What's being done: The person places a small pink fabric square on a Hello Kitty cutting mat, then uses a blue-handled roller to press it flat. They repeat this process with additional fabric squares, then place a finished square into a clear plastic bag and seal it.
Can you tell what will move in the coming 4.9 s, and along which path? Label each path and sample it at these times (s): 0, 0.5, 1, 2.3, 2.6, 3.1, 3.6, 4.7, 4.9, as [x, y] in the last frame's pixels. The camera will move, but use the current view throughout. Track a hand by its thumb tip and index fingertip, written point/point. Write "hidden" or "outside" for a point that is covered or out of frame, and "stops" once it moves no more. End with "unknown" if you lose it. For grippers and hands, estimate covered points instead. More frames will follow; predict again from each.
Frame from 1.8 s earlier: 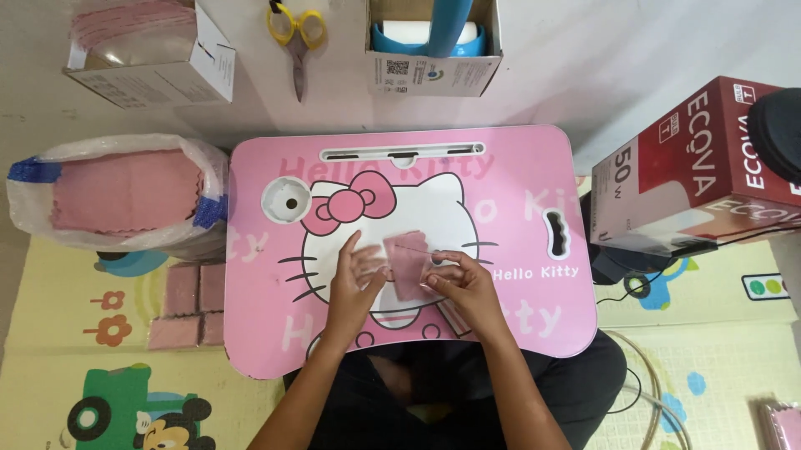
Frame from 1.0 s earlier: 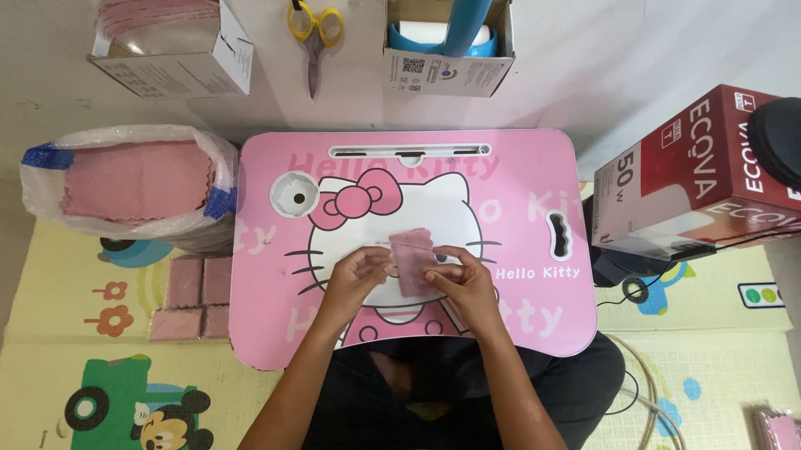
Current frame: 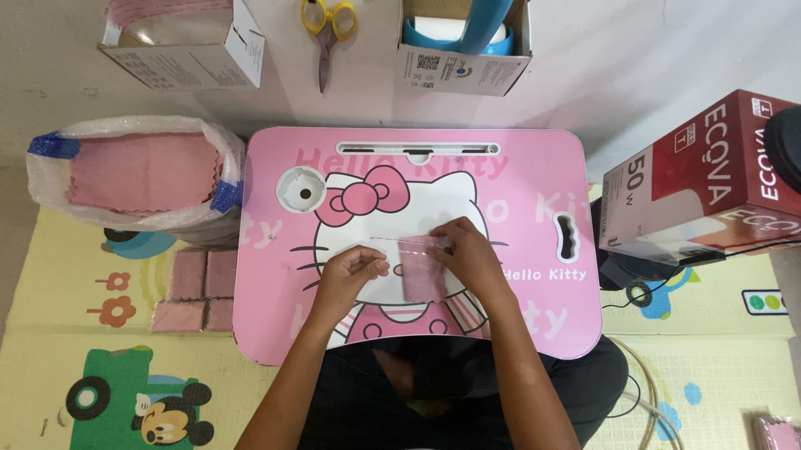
folded pink fabric square: [422, 266] [462, 246] [467, 246] [436, 267] [431, 269] [426, 273] [423, 272] [421, 256] [421, 261]
small clear plastic bag: [403, 271] [403, 270] [413, 277] [411, 294] [411, 294] [412, 293] [415, 291] [419, 268] [419, 268]
left hand: [387, 261]/[387, 258] [393, 261]/[393, 258] [412, 271]/[409, 266] [411, 266]/[413, 263] [407, 264]/[409, 259] [414, 267]/[414, 259] [406, 259]/[407, 252] [398, 253]/[402, 233] [398, 253]/[402, 241]
right hand: [436, 255]/[431, 237] [483, 237]/[487, 227] [476, 235]/[482, 220] [434, 256]/[434, 240] [426, 256]/[427, 241] [420, 266]/[420, 249] [426, 265]/[426, 250] [447, 261]/[449, 242] [448, 259]/[445, 246]

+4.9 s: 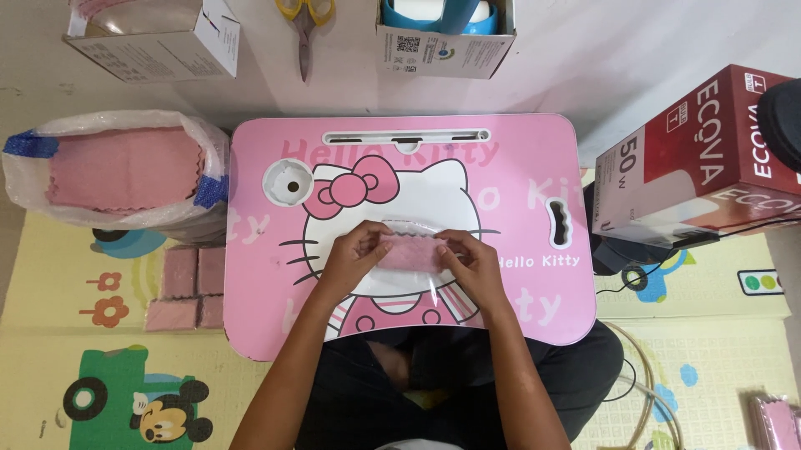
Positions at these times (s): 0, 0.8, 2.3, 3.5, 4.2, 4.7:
small clear plastic bag: [411, 260] [407, 262] [409, 240] [408, 239] [410, 232] [411, 234]
left hand: [389, 245]/[392, 233] [387, 247]/[381, 203] [387, 238]/[370, 196] [383, 238]/[364, 196] [380, 238]/[345, 190] [385, 236]/[392, 223]
right hand: [439, 250]/[436, 237] [430, 258]/[427, 251] [433, 238]/[451, 213] [430, 241]/[444, 210] [432, 239]/[428, 224] [441, 239]/[432, 225]

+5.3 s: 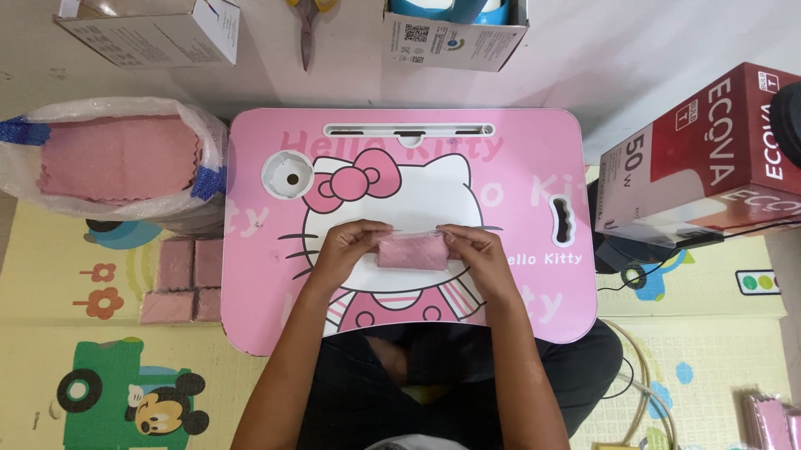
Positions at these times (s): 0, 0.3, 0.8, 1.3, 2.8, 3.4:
folded pink fabric square: [413, 251] [412, 251] [411, 250] [411, 245] [401, 233] [357, 258]
small clear plastic bag: [413, 246] [412, 252] [411, 253] [411, 245] [401, 233] [357, 258]
left hand: [381, 232]/[390, 224] [381, 236]/[387, 232] [379, 235]/[387, 232] [387, 244]/[389, 227] [396, 246]/[414, 239] [335, 273]/[337, 260]
right hand: [446, 237]/[438, 223] [455, 244]/[440, 232] [465, 233]/[451, 218] [429, 255]/[428, 234] [417, 262]/[423, 244] [378, 253]/[398, 218]

